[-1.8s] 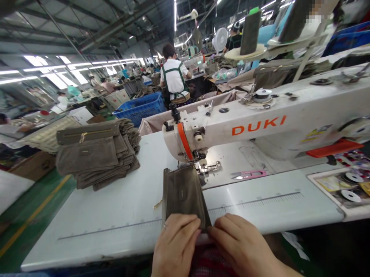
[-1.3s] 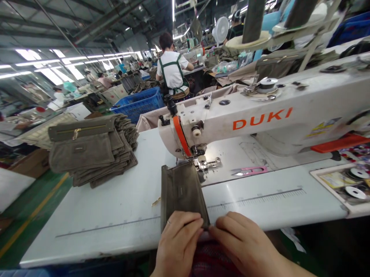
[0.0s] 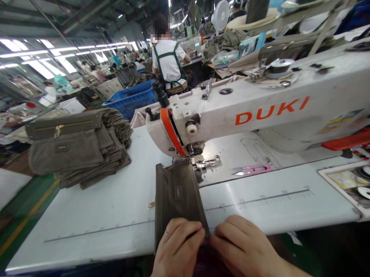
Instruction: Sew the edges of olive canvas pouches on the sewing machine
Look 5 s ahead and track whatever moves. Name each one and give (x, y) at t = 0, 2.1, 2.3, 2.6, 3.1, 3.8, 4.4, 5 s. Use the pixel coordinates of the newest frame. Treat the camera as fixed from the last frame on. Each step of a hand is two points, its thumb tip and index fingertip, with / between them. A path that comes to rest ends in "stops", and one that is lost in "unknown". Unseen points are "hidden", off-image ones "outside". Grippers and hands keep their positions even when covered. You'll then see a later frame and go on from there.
olive canvas zipper pouch: (179, 199) (176, 190) (175, 182) (174, 174) (172, 164) (168, 155) (171, 194) (168, 197)
left hand: (197, 236)/(207, 233) (192, 215)/(199, 217) (191, 207)/(198, 207) (191, 194)/(197, 193) (189, 177)/(193, 177) unknown

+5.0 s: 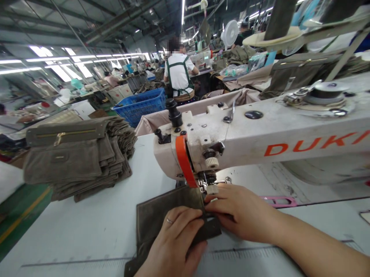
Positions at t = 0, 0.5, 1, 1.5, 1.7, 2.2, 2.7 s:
olive canvas zipper pouch: (171, 227) (172, 224) (171, 203) (171, 190) (173, 178) (171, 189) (169, 184)
left hand: (200, 239)/(206, 225) (202, 242)/(209, 227) (198, 220)/(204, 206) (192, 203)/(198, 194) (186, 199)/(193, 192) (197, 202)/(200, 200) (196, 190)/(199, 193)
right hand: (217, 214)/(206, 216) (217, 218)/(205, 218) (218, 210)/(201, 204) (217, 199)/(209, 196) (216, 192)/(216, 196) (211, 202)/(201, 203) (210, 193)/(201, 191)

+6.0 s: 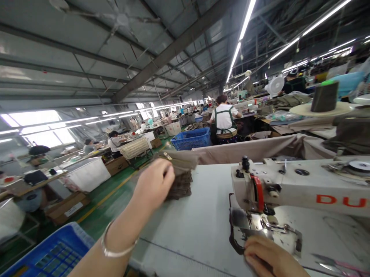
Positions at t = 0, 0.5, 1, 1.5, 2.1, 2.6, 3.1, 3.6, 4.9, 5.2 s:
olive canvas zipper pouch: (168, 169) (216, 251) outside outside outside (223, 228) (224, 226) (224, 226) (228, 224) (227, 225)
left hand: (175, 169)/(175, 171) (233, 259)/(231, 240) (240, 268)/(239, 256) (244, 275)/(237, 268) (237, 256)/(234, 254) (244, 213)/(246, 214) (247, 230)/(254, 223) (248, 231)/(255, 225) (244, 233)/(253, 225) (255, 246)/(265, 239)
right hand: (248, 257)/(247, 265) (253, 269)/(252, 265) outside outside outside unknown

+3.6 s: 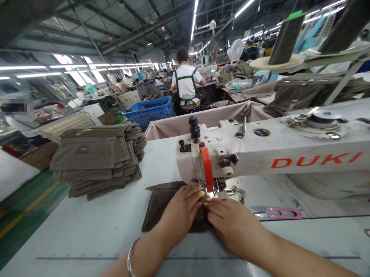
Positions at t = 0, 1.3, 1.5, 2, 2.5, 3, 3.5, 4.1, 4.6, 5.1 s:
olive canvas zipper pouch: (175, 208) (177, 207) (177, 209) (176, 199) (179, 197) (178, 196) (176, 194) stops
pink thread snips: (276, 213) (276, 213) (276, 213) (276, 213) (276, 213) (276, 213) (266, 213) (254, 212) hidden hidden
left hand: (200, 204)/(207, 196) (195, 210)/(204, 199) (204, 220)/(215, 209) (204, 210)/(212, 205) (202, 219)/(210, 214) (203, 212)/(209, 210) (195, 212)/(206, 205) (198, 206)/(205, 203) (200, 204)/(204, 204) (200, 204)/(206, 205)
right hand: (213, 223)/(207, 220) (222, 222)/(210, 223) (222, 241)/(213, 241) (219, 233)/(206, 230) (226, 226)/(213, 225) (225, 222)/(216, 225) (245, 207)/(242, 209) (253, 213)/(248, 214) (215, 204)/(206, 200) (217, 203)/(208, 203)

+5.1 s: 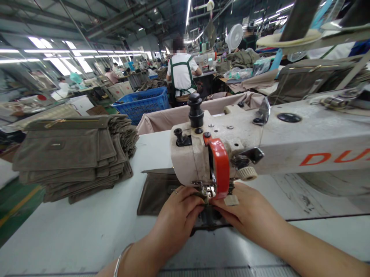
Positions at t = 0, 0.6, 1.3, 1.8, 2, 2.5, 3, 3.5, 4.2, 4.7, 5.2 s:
olive canvas zipper pouch: (172, 195) (172, 195) (172, 195) (173, 195) (172, 193) (174, 187) (174, 188) (173, 188) (172, 180) (172, 176) (164, 205)
left hand: (200, 205)/(207, 206) (202, 206)/(207, 208) (197, 209)/(202, 205) (203, 215)/(213, 206) (203, 214)/(213, 205) (205, 211)/(210, 208) (206, 207)/(209, 208) (207, 206)/(210, 208) (201, 197)/(208, 200) (196, 188)/(202, 192) (192, 209)/(207, 200)
right hand: (219, 205)/(209, 204) (218, 207)/(207, 207) (231, 210)/(225, 203) (218, 229)/(212, 228) (220, 230)/(215, 231) (218, 224)/(208, 220) (224, 218)/(213, 214) (225, 221)/(210, 212) (221, 211)/(208, 202) (220, 208)/(208, 198) (221, 211)/(208, 201)

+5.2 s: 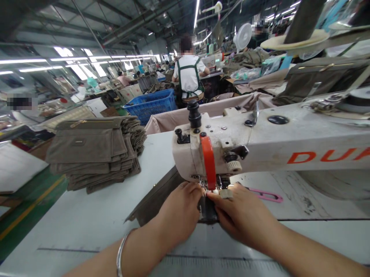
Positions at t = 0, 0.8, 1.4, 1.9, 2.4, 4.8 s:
olive canvas zipper pouch: (168, 199) (181, 230) (186, 236) (191, 230) (190, 227) (189, 216)
left hand: (194, 204)/(208, 197) (196, 200)/(212, 200) (198, 206)/(212, 203) (175, 214)/(168, 201) (165, 215)/(172, 216) (207, 262)/(216, 263)
right hand: (221, 207)/(209, 198) (218, 211)/(205, 197) (221, 212)/(212, 205) (221, 212)/(211, 207) (213, 221)/(211, 217) outside/(219, 273)

